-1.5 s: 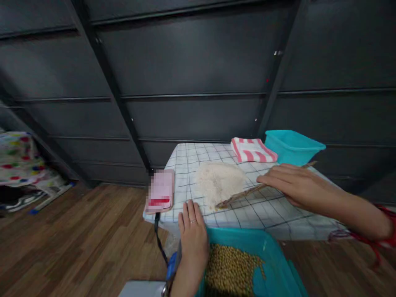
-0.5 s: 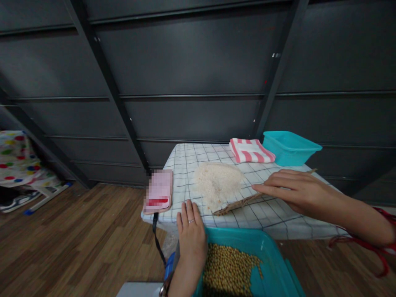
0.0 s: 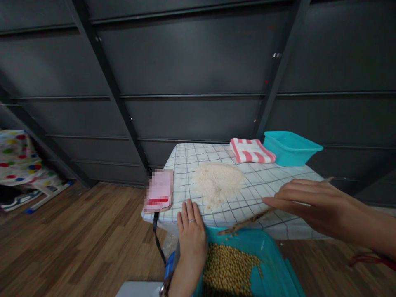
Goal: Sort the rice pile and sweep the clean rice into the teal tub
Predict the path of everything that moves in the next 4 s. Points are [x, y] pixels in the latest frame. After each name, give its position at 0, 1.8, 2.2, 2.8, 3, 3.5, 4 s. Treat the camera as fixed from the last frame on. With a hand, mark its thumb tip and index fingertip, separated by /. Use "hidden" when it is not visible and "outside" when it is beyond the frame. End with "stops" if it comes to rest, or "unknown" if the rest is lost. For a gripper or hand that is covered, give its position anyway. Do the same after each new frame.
brown cardboard sheet: [267, 212] [255, 199] [262, 197] [263, 192] [266, 196] [267, 199] [272, 200]
right hand: [284, 202]/[263, 202] [272, 195]/[257, 202] [281, 192]/[261, 196] [287, 184]/[262, 188] [291, 185]/[265, 192] [290, 193]/[269, 200] [296, 191]/[273, 196]

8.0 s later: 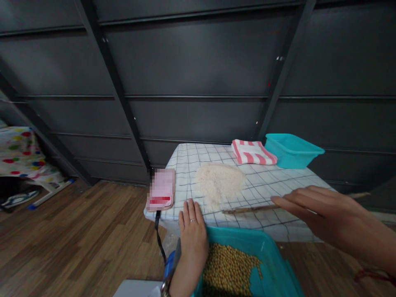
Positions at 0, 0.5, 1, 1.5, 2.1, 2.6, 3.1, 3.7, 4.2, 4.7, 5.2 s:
brown cardboard sheet: hidden [251, 187] [249, 192] [246, 199] [235, 184] [237, 186] [234, 191] [230, 193] [235, 167] [231, 175] [224, 160]
pile of white rice: [220, 182] [216, 175] [211, 176] [208, 179] hidden hidden hidden hidden [208, 188] [208, 188] [214, 183]
left hand: [194, 224]/[196, 203] [191, 225]/[192, 201] [190, 225]/[190, 204] [189, 227]/[189, 205] [187, 228]/[186, 204] [186, 228]/[187, 206] [188, 228]/[184, 207] [185, 228]/[185, 206] [186, 229]/[192, 204] stops

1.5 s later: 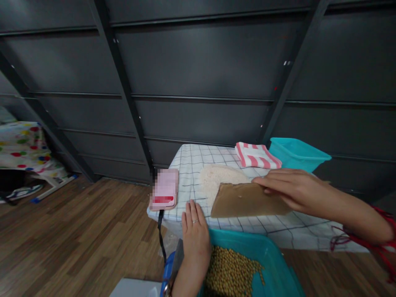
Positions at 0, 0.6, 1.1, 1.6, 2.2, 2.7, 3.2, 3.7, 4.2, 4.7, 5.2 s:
brown cardboard sheet: [259, 200] [246, 185] [249, 187] [246, 192] [241, 194] [245, 168] [241, 177] [234, 161] [224, 158] [234, 158] [230, 161]
pile of white rice: [218, 179] hidden hidden hidden hidden [217, 189] [217, 189] [224, 183] stops
right hand: [274, 184]/[251, 184] [245, 170]/[232, 170] [242, 171]/[232, 170] [235, 171]/[232, 175] [231, 168]/[229, 173] [240, 144]/[233, 146] [236, 152]/[230, 155] [233, 151]/[226, 153] [228, 151]/[220, 154] [244, 148]/[234, 153] [237, 154]/[229, 158]

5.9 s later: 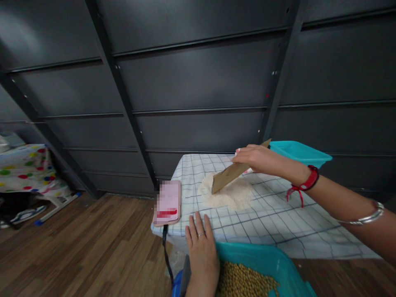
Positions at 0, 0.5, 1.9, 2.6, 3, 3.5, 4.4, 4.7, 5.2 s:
brown cardboard sheet: [237, 170] [230, 176] [244, 189] [249, 194] [249, 194] [250, 195] [256, 197] [257, 199] [276, 215]
right hand: [246, 163]/[235, 165] [238, 165]/[229, 173] [252, 181]/[244, 187] [259, 183]/[249, 190] [257, 183]/[247, 192] [261, 183]/[248, 193] [267, 185]/[253, 195] [272, 186]/[256, 197] [303, 196]/[279, 211]

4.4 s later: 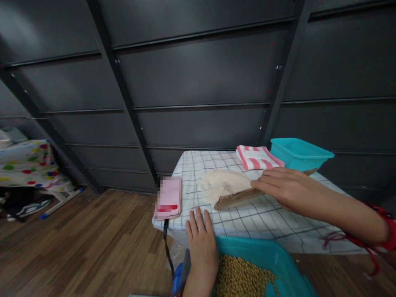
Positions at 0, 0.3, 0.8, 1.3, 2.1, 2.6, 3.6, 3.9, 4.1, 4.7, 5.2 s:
brown cardboard sheet: [256, 192] [258, 194] [277, 210] [257, 190] [264, 194] [267, 195] [267, 197] [266, 198] [270, 205] [280, 177] [270, 179]
right hand: [268, 181]/[254, 191] [273, 182]/[257, 193] [304, 191]/[279, 207] [265, 181]/[253, 187] [277, 184]/[261, 193] [281, 184]/[266, 193] [280, 186]/[265, 195] [279, 189]/[265, 197] [292, 195]/[270, 205] [289, 167]/[269, 168] [273, 169]/[259, 170]

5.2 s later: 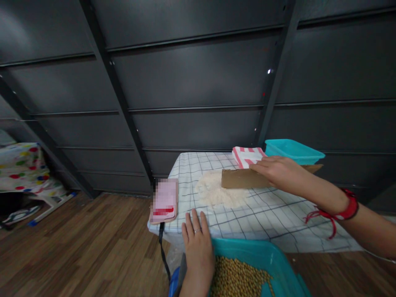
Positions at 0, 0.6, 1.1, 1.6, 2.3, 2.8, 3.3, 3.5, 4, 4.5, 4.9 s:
brown cardboard sheet: [261, 179] [268, 182] [274, 187] [285, 193] [288, 201] [284, 211] [245, 177] [255, 181] [254, 178] [251, 173] [248, 176]
right hand: [264, 169]/[251, 171] [274, 173]/[256, 174] [283, 177]/[265, 180] [300, 183]/[275, 187] [306, 190]/[278, 196] [306, 199]/[279, 210] [249, 171]/[242, 174] [260, 174]/[250, 179] [259, 171]/[245, 174] [253, 166]/[242, 169] [251, 170]/[237, 173]

